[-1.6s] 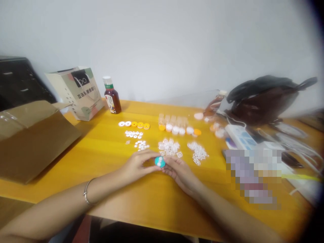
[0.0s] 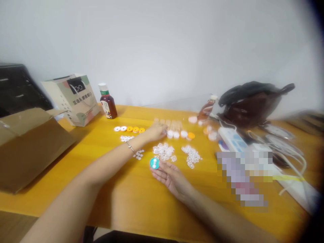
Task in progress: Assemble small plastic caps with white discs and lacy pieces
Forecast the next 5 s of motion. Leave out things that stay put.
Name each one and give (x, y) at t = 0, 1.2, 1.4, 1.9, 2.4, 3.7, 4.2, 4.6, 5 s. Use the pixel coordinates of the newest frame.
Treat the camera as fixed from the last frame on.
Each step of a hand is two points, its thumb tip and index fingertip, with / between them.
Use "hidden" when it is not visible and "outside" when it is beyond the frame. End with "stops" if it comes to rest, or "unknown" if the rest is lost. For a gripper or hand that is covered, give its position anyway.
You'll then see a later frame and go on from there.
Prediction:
white plastic cap: hidden (149, 155) (149, 156) (153, 162) (154, 163) (153, 166) (151, 169) (151, 171) (152, 174)
left hand: (165, 134)/(166, 131) (146, 158)/(151, 150) (148, 160)/(152, 151) (152, 167)/(158, 156) (153, 168)/(157, 158) (152, 169)/(157, 162) (150, 173)/(157, 166) (153, 179)/(158, 170) (152, 180)/(159, 170)
right hand: (160, 162)/(158, 162) (162, 160)/(159, 159) (162, 160)/(159, 159) (160, 162)/(159, 160) (159, 164)/(157, 161) (158, 166)/(157, 165) (157, 165)/(154, 166) (155, 169)/(156, 163) (200, 144)/(204, 148)

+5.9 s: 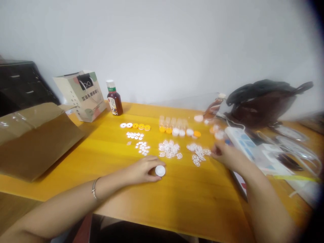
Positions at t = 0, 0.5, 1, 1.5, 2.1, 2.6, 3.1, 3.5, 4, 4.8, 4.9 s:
small white lacy gear: (198, 154) (179, 153) (170, 156) (175, 155) (168, 154) (167, 159) (164, 161) (165, 160) (165, 160) stops
left hand: (161, 179)/(166, 170) (160, 181)/(167, 171) (159, 157)/(162, 154) (164, 158)/(165, 153) (160, 154)/(159, 156) (159, 155)/(163, 150) (162, 160)/(165, 153) (163, 161)/(165, 156) (162, 161)/(165, 156) (164, 159)/(166, 154) (164, 160)/(166, 154)
right hand: (214, 153)/(217, 154) (177, 154)/(179, 152) (170, 158)/(173, 159) (176, 154)/(180, 154) (169, 153)/(172, 153) (167, 159)/(170, 159) (163, 166)/(166, 165) (165, 165)/(167, 164) (166, 164)/(169, 164) (167, 160)/(169, 162) (167, 161)/(168, 161)

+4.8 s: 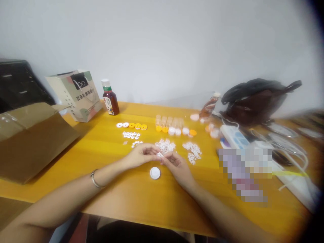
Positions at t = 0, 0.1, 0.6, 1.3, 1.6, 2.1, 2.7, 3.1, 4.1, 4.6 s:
white lacy plastic piece: hidden hidden hidden hidden hidden hidden (158, 147) (157, 149) (159, 155) (158, 155)
left hand: (159, 158)/(161, 152) (159, 158)/(161, 153) (160, 158)/(160, 156) (159, 154)/(161, 152) (156, 151)/(160, 144) (156, 151)/(159, 149) (156, 152)/(158, 151) (156, 151)/(157, 147) (157, 155)/(163, 151) (157, 155)/(163, 151)
right hand: (162, 158)/(164, 161) (162, 159)/(163, 160) (162, 160)/(162, 161) (162, 160)/(165, 158) (164, 157)/(165, 153) (166, 155)/(168, 153) (166, 155)/(167, 156) (165, 156)/(167, 156) (162, 159)/(160, 155) (161, 158)/(159, 155)

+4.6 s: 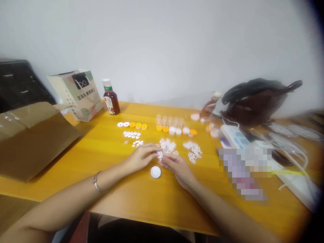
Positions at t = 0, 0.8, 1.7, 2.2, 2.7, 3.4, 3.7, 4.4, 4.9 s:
white plastic cap: (156, 172) (156, 172) (156, 172) (158, 163) (158, 164) (159, 161) stops
white lacy plastic disc: (160, 156) (161, 155) (155, 149) (157, 159) (159, 161) (158, 156) (159, 156) (160, 158) (161, 158)
left hand: (158, 154)/(164, 151) (160, 156)/(160, 151) (156, 150)/(155, 149) (158, 160)/(157, 160) (158, 162)/(157, 163) (158, 156)/(157, 155) (159, 156)/(157, 155) (155, 132)/(155, 131) (161, 122)/(158, 121)
right hand: (162, 158)/(160, 154) (163, 157)/(160, 155) (156, 176)/(158, 162) (157, 169)/(157, 163) (156, 169)/(157, 163) (157, 166)/(158, 158) (159, 165)/(159, 157) stops

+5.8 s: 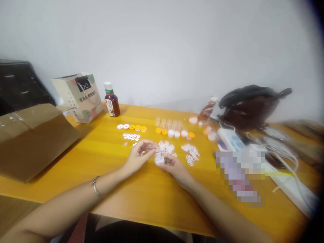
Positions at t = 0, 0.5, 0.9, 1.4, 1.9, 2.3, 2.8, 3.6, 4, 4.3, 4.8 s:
clear plastic cover: (156, 149) (158, 154) stops
left hand: (155, 150)/(153, 145) (157, 156)/(157, 150) (157, 155)/(160, 150) (156, 154)/(162, 148) (156, 155)/(158, 145) (156, 155)/(156, 142) (154, 152)/(156, 144) (155, 151)/(160, 151) (158, 156)/(162, 153) (157, 156)/(161, 153) (156, 157)/(160, 147)
right hand: (158, 164)/(157, 157) (158, 163)/(157, 160) (159, 164)/(157, 163) (159, 162)/(157, 164) (157, 165)/(155, 165) (157, 163)/(156, 163) (158, 162)/(156, 161) (157, 163)/(156, 158) (158, 163)/(156, 160) stops

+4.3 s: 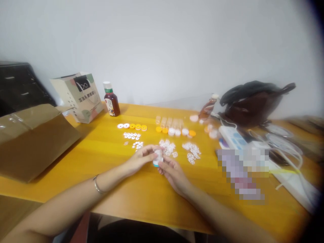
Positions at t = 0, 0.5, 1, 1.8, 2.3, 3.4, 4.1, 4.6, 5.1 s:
teal round plastic base: (156, 165) (157, 165) (158, 164) (160, 166) (162, 165) (167, 163) (168, 164) hidden hidden
white plastic cap: (157, 161) (158, 161) (159, 160) (161, 163) (161, 161) (165, 160) (166, 160) (163, 155) (164, 154)
left hand: (157, 155)/(162, 151) (157, 156)/(161, 146) (157, 152)/(163, 150) (157, 163)/(164, 156) (161, 162)/(159, 155) (164, 161)/(165, 157) (165, 162)/(166, 157) (163, 157)/(163, 156) (162, 157)/(162, 153)
right hand: (158, 162)/(156, 159) (159, 163)/(156, 161) (160, 161)/(157, 158) (164, 163)/(160, 165) (166, 159)/(160, 162) (172, 152)/(163, 165) (169, 153)/(163, 165) (167, 157)/(162, 156) (164, 158)/(161, 153)

